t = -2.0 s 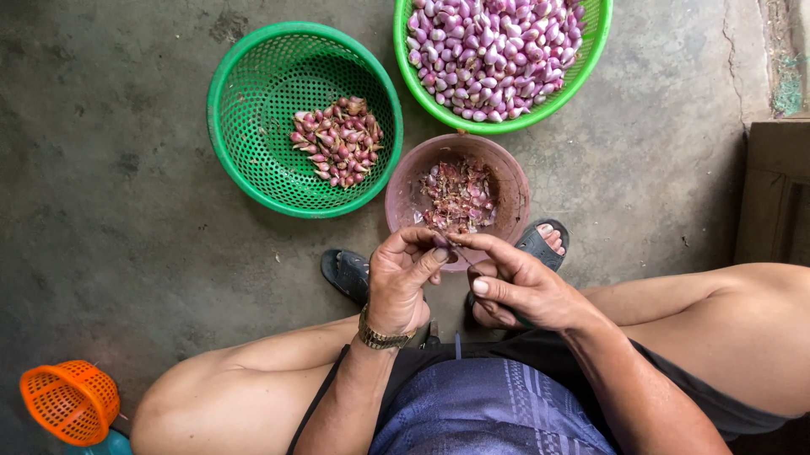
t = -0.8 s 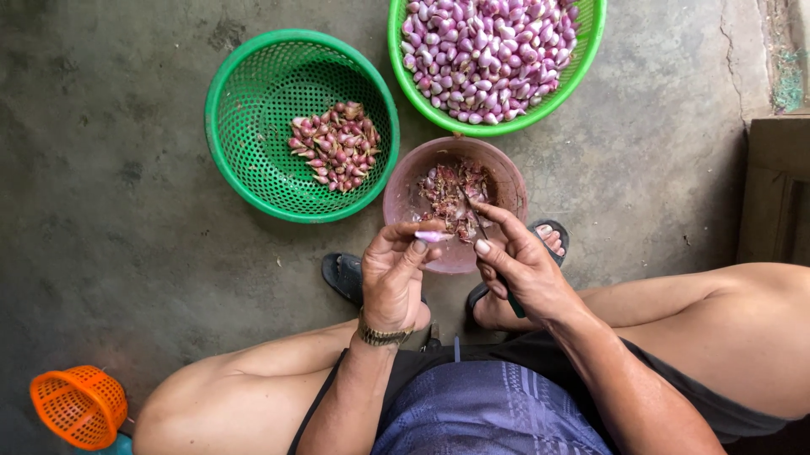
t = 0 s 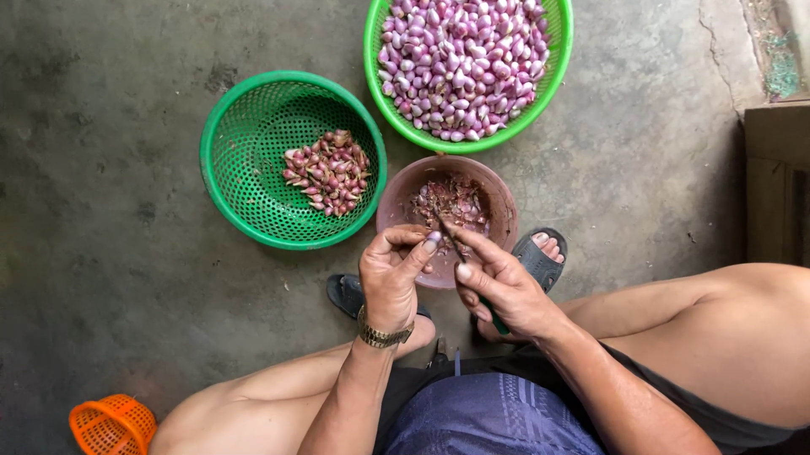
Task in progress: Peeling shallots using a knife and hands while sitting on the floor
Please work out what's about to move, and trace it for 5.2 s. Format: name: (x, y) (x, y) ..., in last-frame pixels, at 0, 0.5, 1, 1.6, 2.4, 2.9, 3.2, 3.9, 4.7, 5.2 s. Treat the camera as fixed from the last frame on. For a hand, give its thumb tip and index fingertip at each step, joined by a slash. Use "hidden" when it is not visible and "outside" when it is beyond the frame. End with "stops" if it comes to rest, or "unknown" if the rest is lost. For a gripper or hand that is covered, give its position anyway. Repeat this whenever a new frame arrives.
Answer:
small green-handled knife: (471, 273) hidden hidden (497, 237) (454, 277) (453, 297) (452, 312) (439, 322) (468, 323) (447, 319)
small purple shallot: hidden hidden hidden hidden hidden (358, 192) (409, 265) (406, 290) (408, 286) (412, 300)
left hand: (433, 243)/(420, 242) (419, 91)/(403, 70) (430, 88)/(432, 89) (433, 250)/(437, 232) (359, 201)/(359, 194) (356, 204)/(357, 193) (414, 273)/(403, 255) (413, 299)/(403, 286) (397, 286)/(403, 271) (424, 305)/(410, 301)
right hand: (461, 272)/(449, 224) (452, 267)/(438, 241) (444, 277)/(445, 270) (457, 265)/(457, 257) (444, 294)/(435, 250) (450, 281)/(434, 251) (446, 301)/(419, 264) (438, 344)/(409, 295) (461, 312)/(440, 273) (450, 332)/(425, 294)

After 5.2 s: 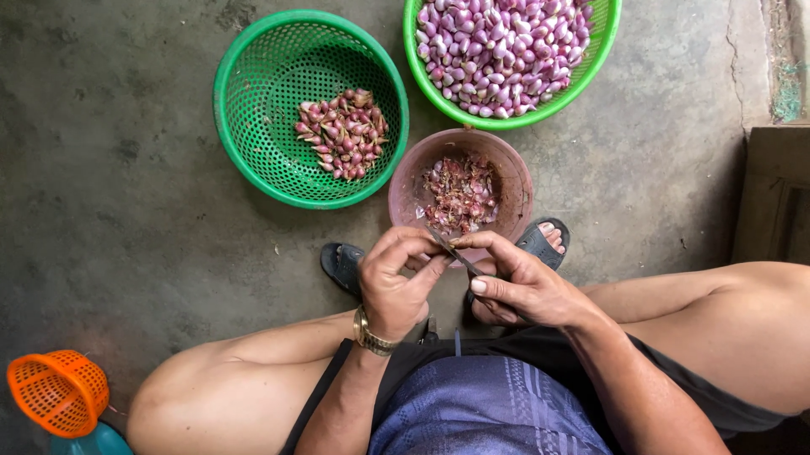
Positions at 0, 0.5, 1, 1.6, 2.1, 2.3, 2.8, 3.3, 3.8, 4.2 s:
small green-handled knife: (476, 270) (483, 271) (487, 275) (480, 269) (483, 265) (483, 260) (492, 235) (477, 257) stops
small purple shallot: (440, 249) (440, 241) (445, 243) (442, 243) (439, 240) (442, 239) (452, 166) hidden hidden hidden
plump pink-purple shallot: hidden hidden hidden hidden hidden hidden hidden hidden (378, 161) (431, 230)
left hand: (452, 254)/(438, 249) (441, 246)/(433, 233) (445, 247)/(437, 236) (442, 247)/(435, 235) (439, 246)/(436, 229) (437, 244)/(435, 229) (430, 167)/(427, 157) (351, 145)/(348, 146) (377, 159)/(372, 152) (440, 242)/(429, 221)
right hand: (478, 284)/(454, 245) (482, 282)/(459, 229) (486, 279)/(459, 234) (480, 278)/(453, 241) (478, 270)/(456, 234) (478, 267)/(459, 227) (486, 230)/(484, 187) (465, 242)/(456, 202) (466, 245)/(449, 210) (476, 259)/(450, 220)

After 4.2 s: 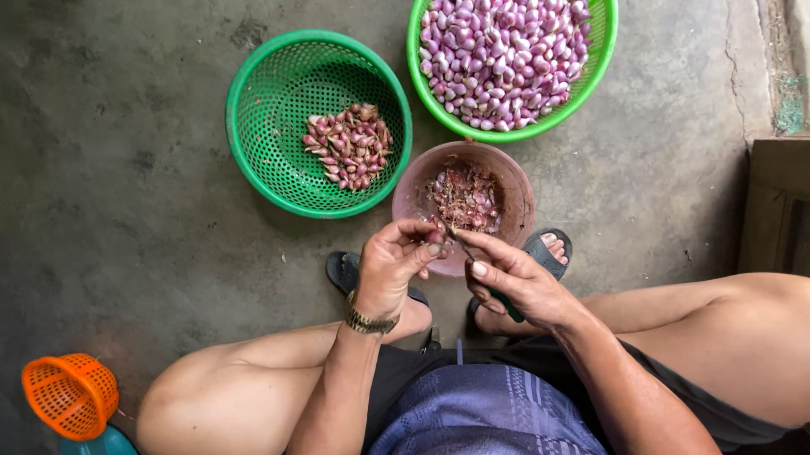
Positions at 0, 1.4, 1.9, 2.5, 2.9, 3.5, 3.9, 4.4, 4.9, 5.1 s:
small green-handled knife: (478, 267) (499, 259) (478, 273) (496, 262) (482, 274) (481, 275) (480, 275) (482, 271) (488, 265) (507, 255)
plump pink-purple shallot: (435, 238) (433, 236) (442, 248) (441, 239) (449, 253) (448, 251) (446, 249) (442, 247) (441, 250) (443, 243)
left hand: (443, 249)/(433, 229) (418, 241)/(423, 224) (451, 257)/(433, 243) (434, 241)/(439, 229) (450, 255)/(438, 238) (449, 259)/(433, 243) (449, 258)/(439, 235) (447, 260)/(438, 236) (444, 253)/(435, 240) (439, 249)/(437, 232)
right hand: (478, 267)/(454, 228) (496, 259)/(481, 222) (477, 292)/(457, 240) (491, 257)/(479, 227) (478, 286)/(455, 248) (480, 290)/(453, 248) (480, 282)/(456, 245) (476, 272)/(456, 240) (480, 266)/(465, 233) (494, 240)/(484, 210)

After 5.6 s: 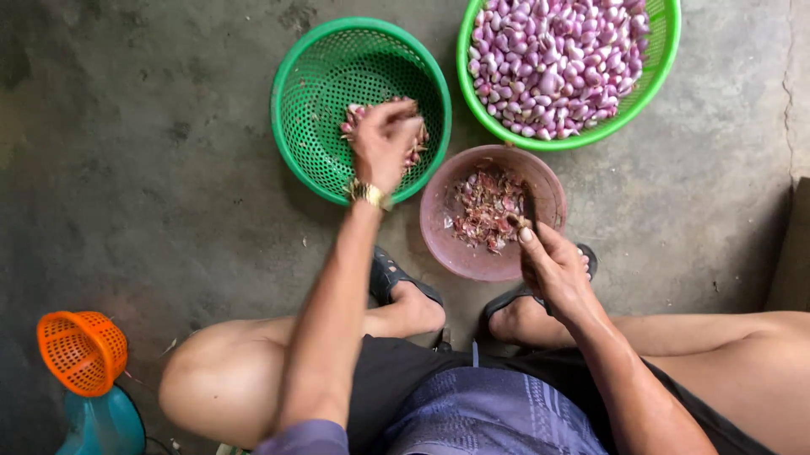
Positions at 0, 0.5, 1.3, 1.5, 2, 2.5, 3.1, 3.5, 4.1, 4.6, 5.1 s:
small green-handled knife: (532, 227) (515, 245) (504, 274) (506, 276) (511, 278) (530, 271) (514, 277) (516, 277) (524, 269) (521, 279) (524, 277)
small purple shallot: hidden hidden (468, 240) (468, 244) (485, 254) (471, 239) (486, 253) (487, 249) stops
left hand: (419, 120)/(409, 97) (382, 157)/(387, 145) (477, 250)/(471, 236) (478, 256)/(466, 240) (495, 262)/(482, 253) (464, 237)/(461, 230) (496, 258)/(483, 250) (493, 255)/(485, 249) (480, 247)/(479, 242) (482, 253)/(474, 239) (482, 252)/(475, 236)
right hand: (522, 241)/(505, 231) (498, 254)/(489, 241) (510, 291)/(491, 241) (508, 298)/(488, 246) (509, 288)/(490, 254) (527, 273)/(514, 233) (513, 292)/(495, 248) (513, 293)/(494, 251) (519, 275)/(508, 240) (514, 295)/(499, 243) (519, 284)/(501, 238)

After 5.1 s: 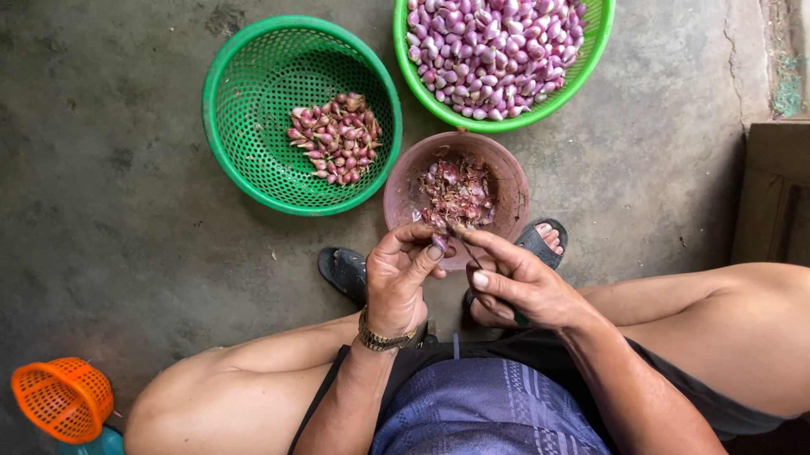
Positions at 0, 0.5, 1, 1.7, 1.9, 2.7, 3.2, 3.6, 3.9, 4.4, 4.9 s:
small green-handled knife: (482, 269) (479, 265) (490, 248) (473, 268) (477, 277) (480, 254) (480, 244) (448, 236) (450, 232) (454, 252) (449, 308)
small purple shallot: (439, 241) (440, 244) (430, 239) (426, 226) (429, 242) (434, 214) hidden hidden hidden hidden hidden
slender pale purple shallot: hidden hidden hidden hidden hidden hidden hidden hidden hidden (372, 179) (407, 259)
left hand: (439, 248)/(430, 232) (438, 251)/(427, 237) (427, 241)/(422, 228) (426, 233)/(421, 209) (431, 250)/(419, 232) (433, 212)/(425, 204) (329, 150)/(327, 145) (337, 155)/(328, 155) (330, 158)/(318, 157) (358, 186)/(358, 166) (412, 268)/(403, 248)
right hand: (478, 277)/(455, 232) (478, 278)/(453, 238) (484, 244)/(472, 201) (462, 263)/(453, 216) (473, 276)/(446, 232) (471, 242)/(460, 198) (452, 261)/(451, 253) (436, 250)/(440, 204) (449, 255)/(435, 211) (457, 251)/(435, 213) (460, 321)/(425, 267)

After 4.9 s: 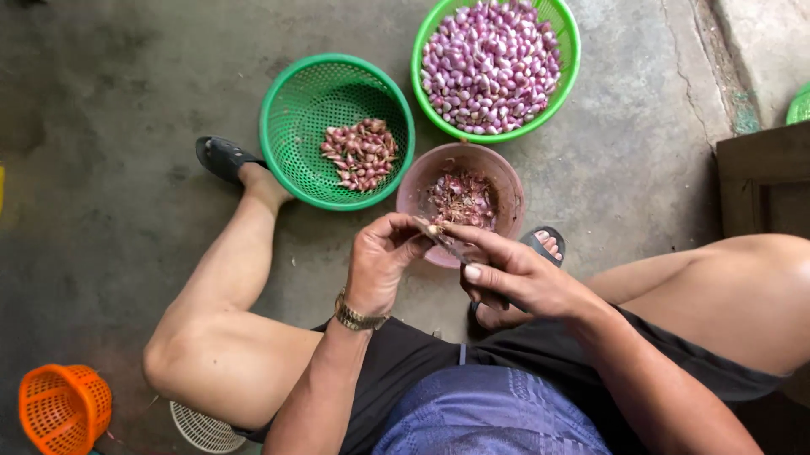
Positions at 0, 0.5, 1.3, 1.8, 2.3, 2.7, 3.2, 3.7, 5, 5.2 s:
small green-handled knife: (464, 260) (463, 247) (479, 248) (471, 252) (492, 240) (474, 248) stops
slender pale purple shallot: (428, 230) (436, 232) (431, 228) (444, 238) (436, 227) (443, 237) stops
left hand: (432, 236)/(425, 222) (443, 247)/(432, 235) (423, 230)/(418, 220) (454, 245)/(439, 237) (437, 230)/(432, 223) (447, 244)/(438, 232) (446, 245)/(437, 233) (446, 241)/(436, 227) stops
right hand: (474, 270)/(445, 226) (468, 262)/(442, 223) (482, 246)/(461, 210) (476, 263)/(452, 234) (488, 234)/(475, 210) (478, 256)/(453, 226) (476, 262)/(451, 230) (477, 263)/(451, 227) (480, 260)/(453, 223) (473, 262)/(448, 227)

